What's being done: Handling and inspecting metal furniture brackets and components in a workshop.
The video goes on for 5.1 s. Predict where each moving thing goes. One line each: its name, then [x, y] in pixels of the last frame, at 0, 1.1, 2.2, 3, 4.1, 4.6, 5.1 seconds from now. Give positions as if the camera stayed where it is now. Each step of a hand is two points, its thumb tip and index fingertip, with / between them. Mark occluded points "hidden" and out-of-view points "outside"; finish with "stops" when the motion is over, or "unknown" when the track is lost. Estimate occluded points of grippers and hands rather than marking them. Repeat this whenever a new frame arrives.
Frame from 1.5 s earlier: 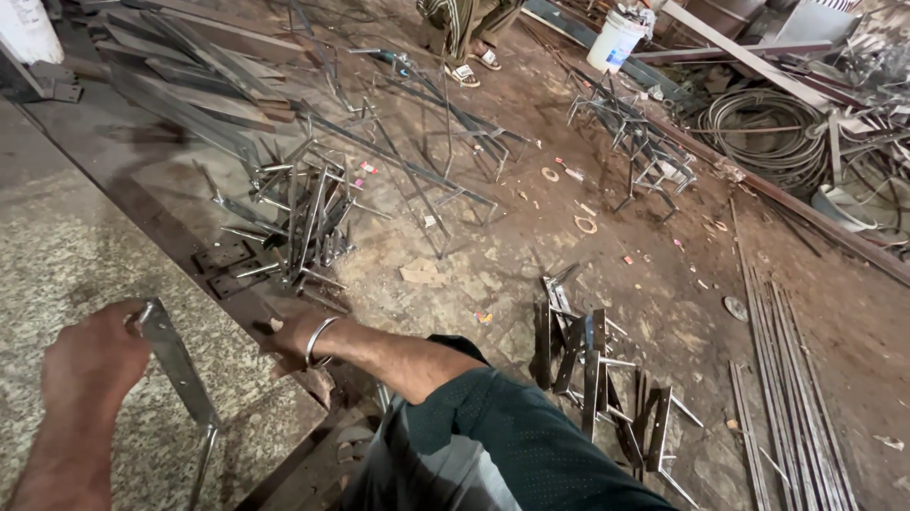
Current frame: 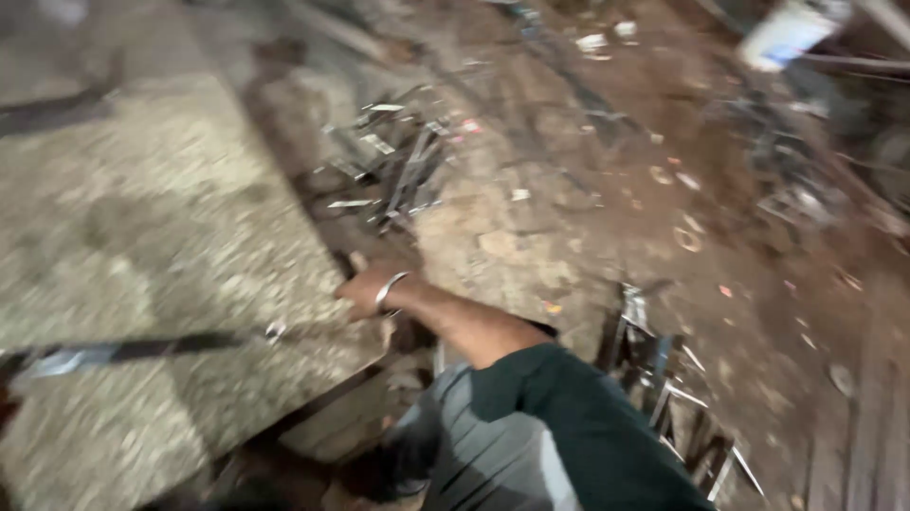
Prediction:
flat steel bracket with two rod legs: [142, 349] [208, 373] [182, 327] [169, 338] [266, 414] [256, 427] [278, 412]
left hand: [23, 344]/[13, 332] [72, 471]/[75, 489] [109, 452]/[107, 467] [125, 500]/[118, 494] [105, 427]/[97, 450] [110, 448]/[100, 441] [144, 451]/[128, 464]
right hand: [351, 323]/[340, 296] [312, 296]/[317, 301] [343, 312]/[336, 296] [349, 345]/[324, 317] [339, 295]/[332, 279] [350, 305]/[320, 291] [343, 317]/[346, 296]

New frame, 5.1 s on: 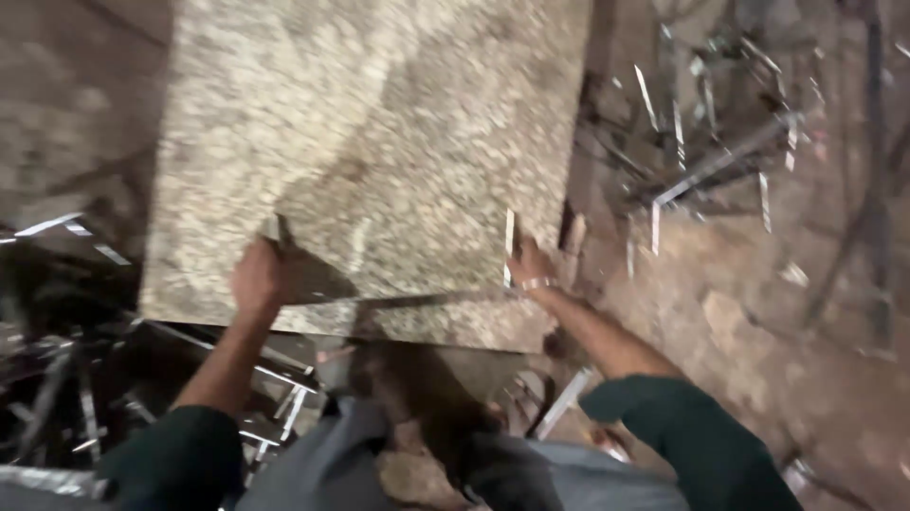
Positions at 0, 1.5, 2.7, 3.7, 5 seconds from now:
flat steel bracket with two rod legs: hidden hidden hidden [33, 478] [384, 246]
left hand: [286, 250]/[269, 250] outside outside outside [353, 263]/[347, 258]
right hand: [502, 256]/[517, 236] [492, 300]/[493, 264] [551, 268]/[544, 254] [508, 296]/[501, 262] [506, 280]/[506, 287]

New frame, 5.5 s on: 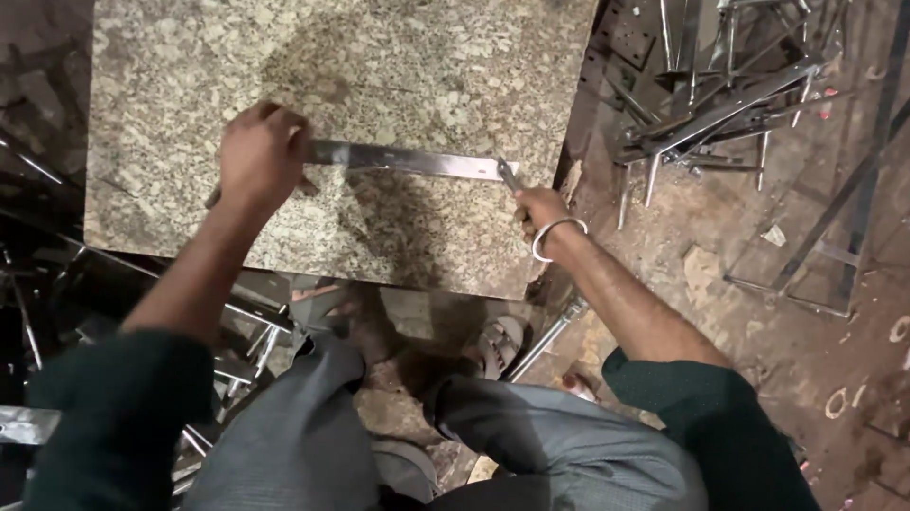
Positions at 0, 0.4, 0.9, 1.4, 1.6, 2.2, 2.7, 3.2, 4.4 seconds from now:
flat steel bracket with two rod legs: [387, 159] [373, 154] [310, 71] [395, 119] [412, 125] [379, 84] [366, 103] [360, 108] [367, 257]
left hand: [312, 139]/[304, 134] [238, 192]/[237, 216] outside/[164, 26] [471, 272]/[474, 237] [343, 176]/[324, 150] [236, 179]/[229, 195] [247, 242]/[242, 218] [237, 226]/[232, 218] [243, 159]/[227, 161]
right hand: [518, 193]/[518, 203] [520, 197]/[514, 198] [436, 251]/[435, 216] [513, 210]/[499, 223] [531, 210]/[525, 219] [506, 205]/[517, 176] [501, 242]/[506, 197] [495, 231]/[494, 197] [512, 196]/[513, 161]

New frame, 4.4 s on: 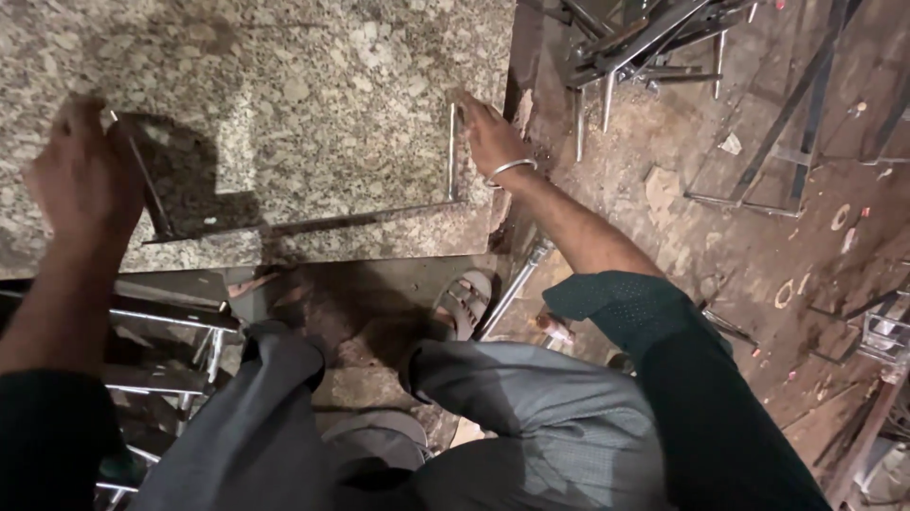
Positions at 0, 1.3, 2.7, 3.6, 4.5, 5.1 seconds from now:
flat steel bracket with two rod legs: [310, 223] [330, 196] [327, 222] [335, 156] [312, 144] [307, 151]
left hand: [126, 125]/[107, 128] [175, 167]/[162, 174] [114, 180]/[177, 205] [84, 202]/[160, 183] [155, 212]/[175, 227] [150, 218]/[174, 231]
right hand: [468, 134]/[464, 92] [410, 212]/[383, 176] [426, 204]/[410, 178] [444, 135]/[406, 101] [348, 193]/[299, 143] [439, 124]/[457, 56]

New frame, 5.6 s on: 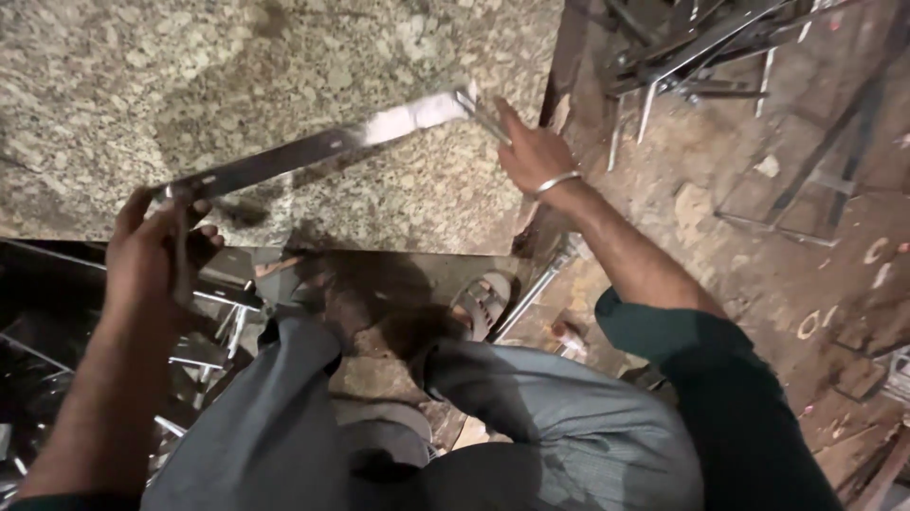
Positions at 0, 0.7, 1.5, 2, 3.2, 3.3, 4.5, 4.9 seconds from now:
flat steel bracket with two rod legs: [316, 148] [319, 163] [359, 148] [359, 143] [415, 132] [419, 141] [301, 153] outside
left hand: [150, 200]/[149, 185] [189, 171]/[184, 161] [214, 138]/[214, 136] [193, 149]/[201, 130] [332, 243]/[314, 153] [334, 250]/[316, 166] [172, 210]/[158, 206] outside/[55, 93]
right hand: [502, 146]/[504, 109] [477, 193]/[476, 165] [505, 174]/[509, 162] [510, 168]/[512, 150] [424, 212]/[422, 205] [426, 212]/[424, 212] [445, 176]/[461, 135] [438, 175]/[452, 135]

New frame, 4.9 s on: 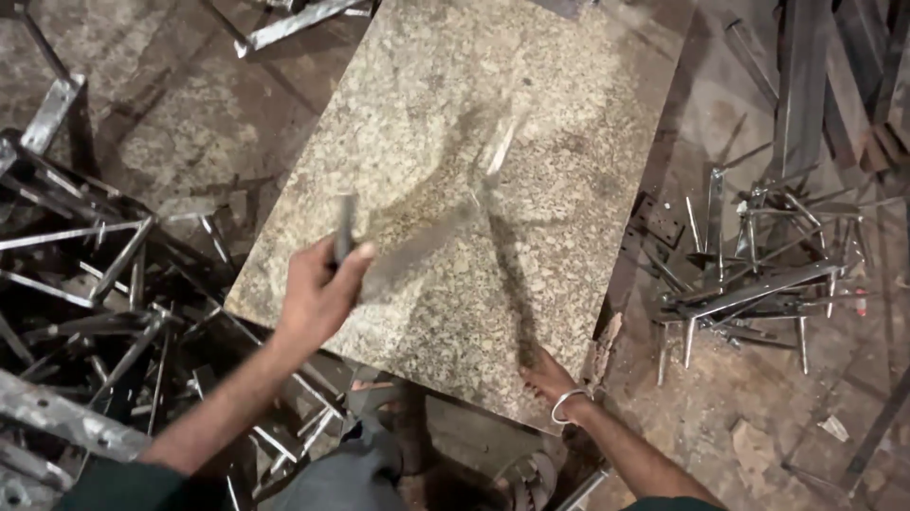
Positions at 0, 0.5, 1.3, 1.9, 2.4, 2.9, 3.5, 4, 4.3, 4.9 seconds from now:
flat steel bracket with holes and rod legs: hidden hidden [97, 440] [62, 446] [86, 457] [93, 428] [93, 428] [93, 428] [93, 428] [80, 403]
right hand: [519, 371]/[534, 342] [525, 374]/[528, 350] [579, 399]/[568, 366] [574, 410]/[558, 374] [575, 406]/[562, 370] [578, 394]/[572, 358] [579, 398]/[573, 362] [594, 386]/[590, 346] [596, 379]/[593, 342] [595, 385]/[591, 350]

